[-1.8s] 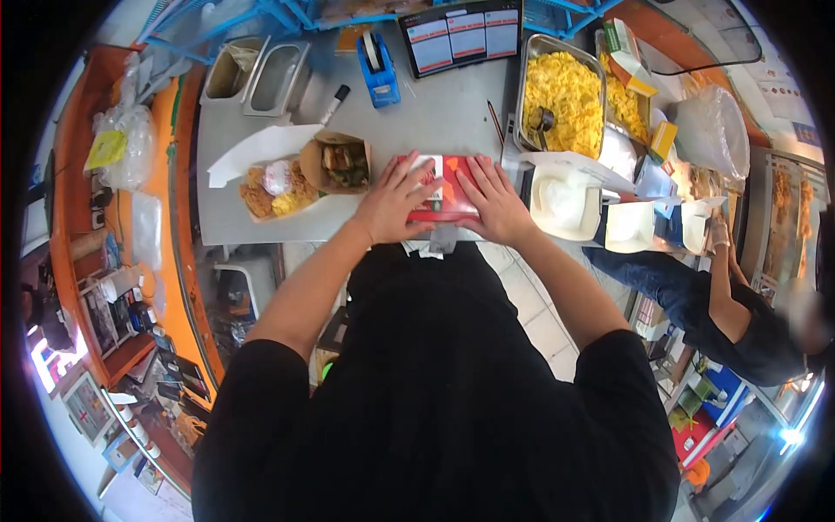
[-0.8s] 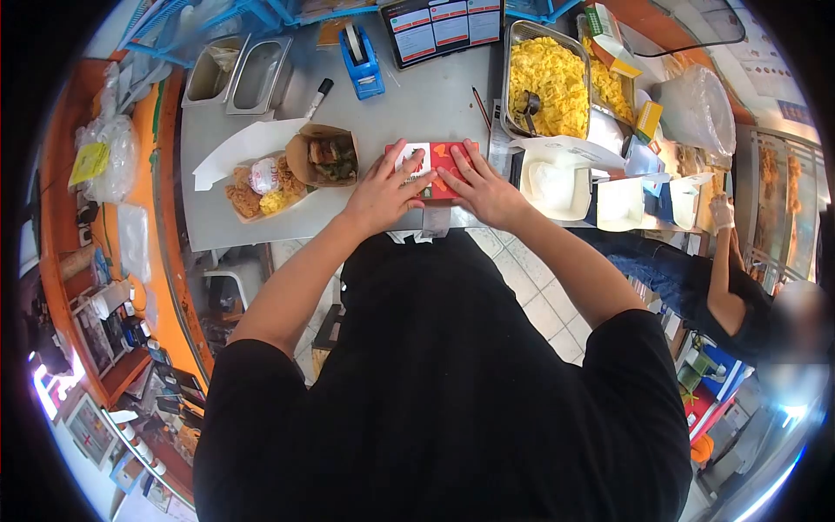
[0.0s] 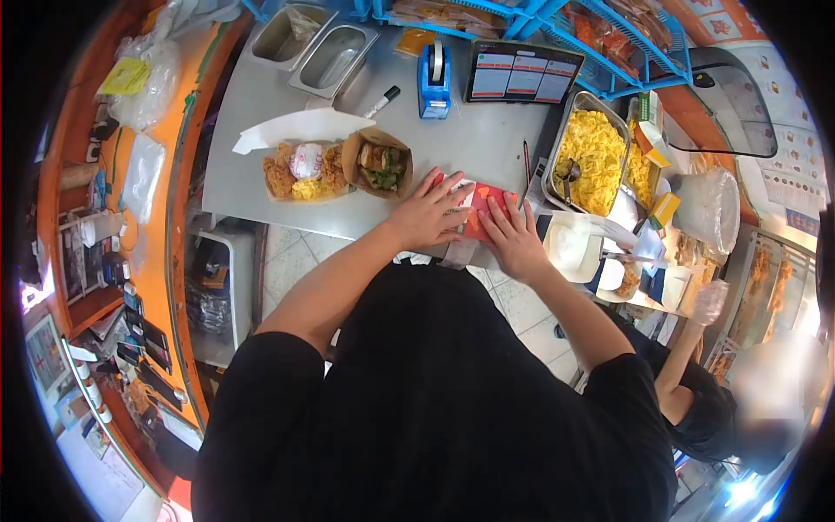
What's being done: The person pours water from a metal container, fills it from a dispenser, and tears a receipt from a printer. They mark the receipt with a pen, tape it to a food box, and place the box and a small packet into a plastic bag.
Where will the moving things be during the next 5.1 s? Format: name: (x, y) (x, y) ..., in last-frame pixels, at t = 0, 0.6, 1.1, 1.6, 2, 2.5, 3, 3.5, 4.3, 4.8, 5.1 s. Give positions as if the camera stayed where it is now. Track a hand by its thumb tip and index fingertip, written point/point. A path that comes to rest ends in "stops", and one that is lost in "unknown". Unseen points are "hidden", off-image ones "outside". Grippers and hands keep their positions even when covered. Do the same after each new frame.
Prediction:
red food box: (478, 209) (467, 208) (491, 207) (478, 210) (476, 209) (481, 210) (455, 186) (451, 195) (440, 205) (443, 190) (448, 192)
white printed receipt: (459, 253) (459, 253) (459, 253) (459, 253) (459, 253) (459, 253) (489, 257) (467, 215) (451, 215) (468, 230) (468, 222)
left hand: (460, 239)/(469, 210) (459, 240)/(467, 211) (452, 232)/(468, 207) (457, 234)/(469, 211) (456, 234)/(470, 211) (458, 236)/(471, 210) (444, 235)/(452, 195) (437, 233)/(454, 209) (451, 237)/(453, 202) (466, 235)/(466, 200) (471, 235)/(474, 201)
right hand: (483, 243)/(481, 208) (440, 101)/(435, 110) (456, 130)/(456, 135) (469, 232)/(457, 245) (465, 237)/(455, 243) (457, 246)/(476, 252) (473, 266)/(494, 268) (464, 213)/(478, 218) (438, 93)/(443, 97) (444, 118)/(438, 128) (441, 116)/(442, 137)

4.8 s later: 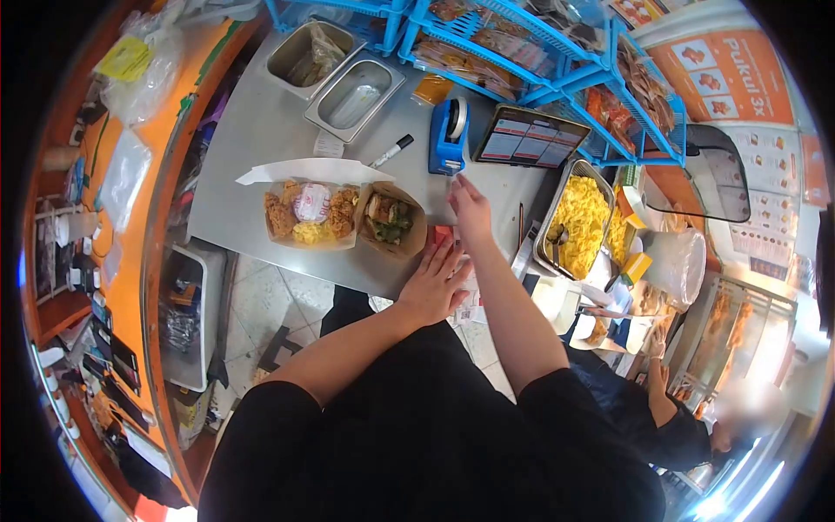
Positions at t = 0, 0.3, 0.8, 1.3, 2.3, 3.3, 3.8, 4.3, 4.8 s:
red food box: (447, 251) (451, 251) (463, 264) (464, 268) (457, 269) (453, 271) (453, 273) (456, 273) (467, 261)
white printed receipt: (467, 290) (468, 282) (471, 270) (469, 276) (464, 276) (462, 274) (463, 276) (464, 275) (469, 263)
left hand: (466, 295)/(469, 263) (469, 294)/(475, 263) (469, 295)/(476, 255) (461, 294)/(461, 235) (458, 294)/(460, 239) (457, 292)/(459, 243) (457, 292)/(459, 244) (457, 293)/(458, 243) (461, 293)/(466, 248)
right hand: (455, 178)/(445, 184) (453, 176)/(449, 195) (489, 196)/(489, 213) (453, 274)/(457, 279) (480, 280)/(467, 280) (458, 265)/(461, 278) (455, 273)/(460, 277) (474, 272)/(502, 269) (475, 284)/(499, 256)

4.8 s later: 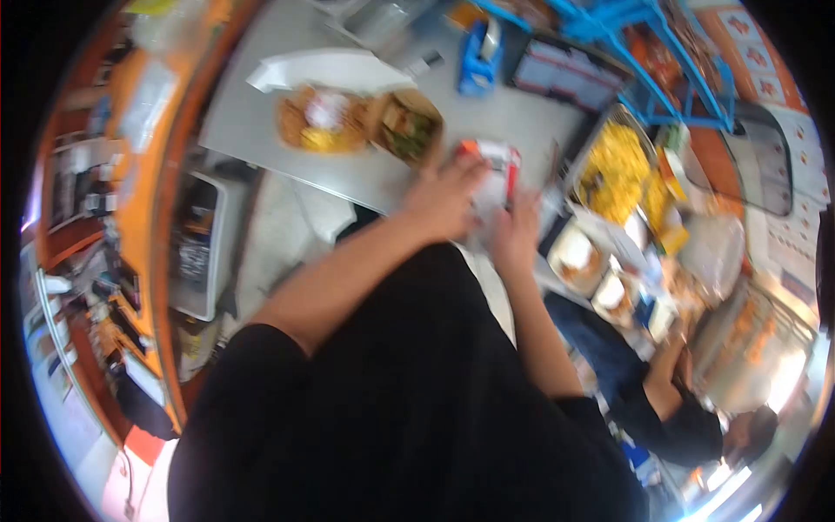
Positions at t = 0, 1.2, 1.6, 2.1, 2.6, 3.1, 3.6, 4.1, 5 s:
clear plastic bag: hidden (151, 103) (151, 102) (149, 105) hidden (144, 85) (149, 51) (187, 47) (367, 223)
left hand: (478, 219)/(487, 168) (152, 120)/(149, 120) (149, 112)/(152, 115) (145, 119)/(145, 120) unknown
right hand: (495, 213)/(525, 186) (463, 94)/(478, 105) outside (326, 17)/(333, 19) (153, 18)/(165, 31) (146, 67)/(142, 65) (170, 2)/outside (157, 8)/outside (401, 241)/(407, 225)

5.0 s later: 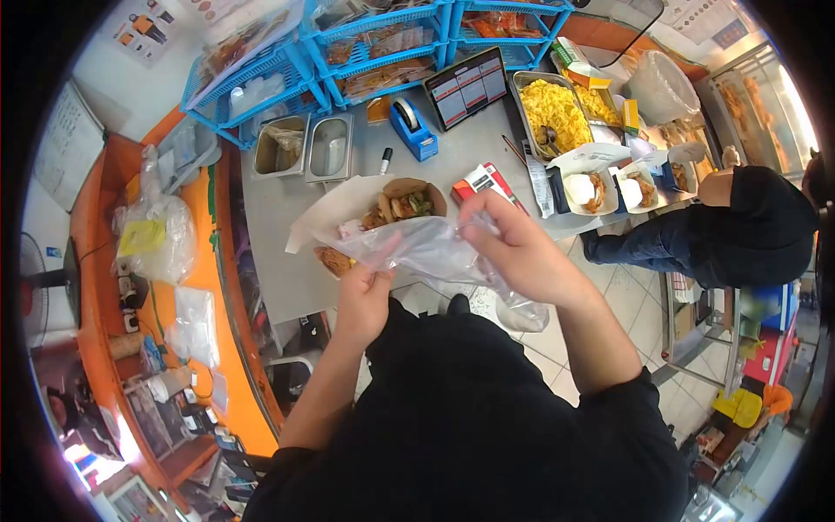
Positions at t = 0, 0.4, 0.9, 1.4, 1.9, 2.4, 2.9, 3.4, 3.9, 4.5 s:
clear plastic bag: (437, 258) (476, 281) (484, 309) (473, 304) (409, 333) (135, 344) (245, 296) (251, 262) (257, 262) (262, 267)
bunch of white plastic packets: (257, 94) (257, 94) (257, 94) (257, 94) (257, 94) (257, 94) (257, 94) (245, 105) (254, 113) (254, 113)
left hand: (398, 270)/(404, 253) (476, 290)/(472, 293) (454, 317)/(455, 310) (442, 337)/(428, 316) (364, 362)/(354, 356) (208, 387)/(198, 382) (235, 329)/(238, 328) (229, 308)/(229, 303) (224, 283)/(230, 280) (219, 263)/(222, 261)
right hand: (461, 234)/(458, 226) (498, 305)/(516, 298) (521, 313)/(521, 297) (513, 267)/(518, 249) (448, 303)/(452, 278) (265, 393)/(260, 390) (256, 352)/(261, 339) (248, 114)/(247, 107) (236, 117)/(241, 113) (263, 306)/(271, 303)

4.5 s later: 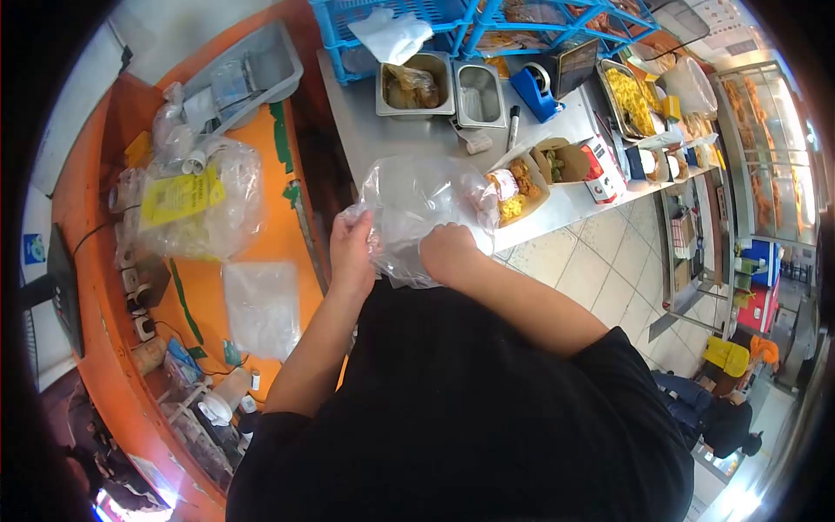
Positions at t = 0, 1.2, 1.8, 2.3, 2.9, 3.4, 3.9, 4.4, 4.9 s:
red food box: (601, 170) (624, 113) (421, 220) (429, 218) (402, 215) (417, 226) (420, 222) (402, 209) (403, 232)
white printed receipt: (607, 166) hidden (422, 207) (417, 207) (411, 207) (421, 221) (414, 209) (400, 202) (401, 228)
clear plastic bag: (424, 215) (425, 211) (410, 214) (427, 213) (398, 217) (424, 238) (432, 236) (411, 232) (409, 245)
left hand: (369, 211)/(368, 209) (375, 199)/(374, 200) (371, 192)/(375, 197) (379, 169)/(385, 183) (353, 168)/(346, 179) (382, 192)/(371, 200) (384, 179)/(382, 190) (360, 180)/(358, 183) (351, 201)/(351, 219)
right hand: (431, 263)/(434, 258) (617, 160)/(624, 93) (430, 251)/(412, 184) (411, 243)/(399, 204) (449, 257)/(450, 237) (489, 307)/(496, 296) (404, 241)/(415, 189) (393, 238)/(398, 201) (483, 265)/(482, 260)

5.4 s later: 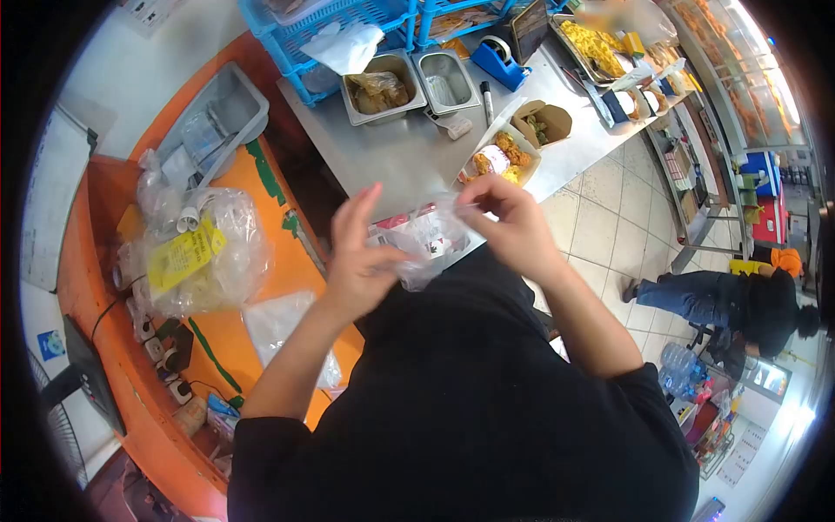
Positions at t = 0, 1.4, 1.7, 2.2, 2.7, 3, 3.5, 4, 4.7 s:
red food box: (420, 235) (607, 286) (446, 142) (387, 239) (380, 241) (412, 232) (432, 212) (431, 222) (430, 240)
white printed receipt: (420, 231) hidden hidden (387, 220) (417, 229) (424, 231) (445, 215) (441, 220) hidden
clear plastic bag: (424, 241) (584, 239) (476, 88) (399, 182) (392, 249) (433, 240) (451, 212) (444, 219) (432, 218)
small clear packet: hidden hidden hidden hidden hidden hidden (437, 90) (470, 86) hidden
left hand: (399, 253)/(407, 237) (551, 234)/(550, 214) (455, 222)/(454, 227) (281, 240)/(314, 220) (392, 270)/(388, 247) (422, 258)/(419, 250) (447, 230)/(440, 224) (441, 233)/(438, 227) (427, 238)/(427, 230)
right hand: (456, 224)/(454, 214) (605, 312)/(576, 303) (446, 30)/(414, 72) (403, 228)/(333, 193) (386, 278)/(344, 240) (452, 115)/(449, 110) (441, 81)/(444, 82) (489, 97)/(485, 99) (450, 215)/(459, 218)

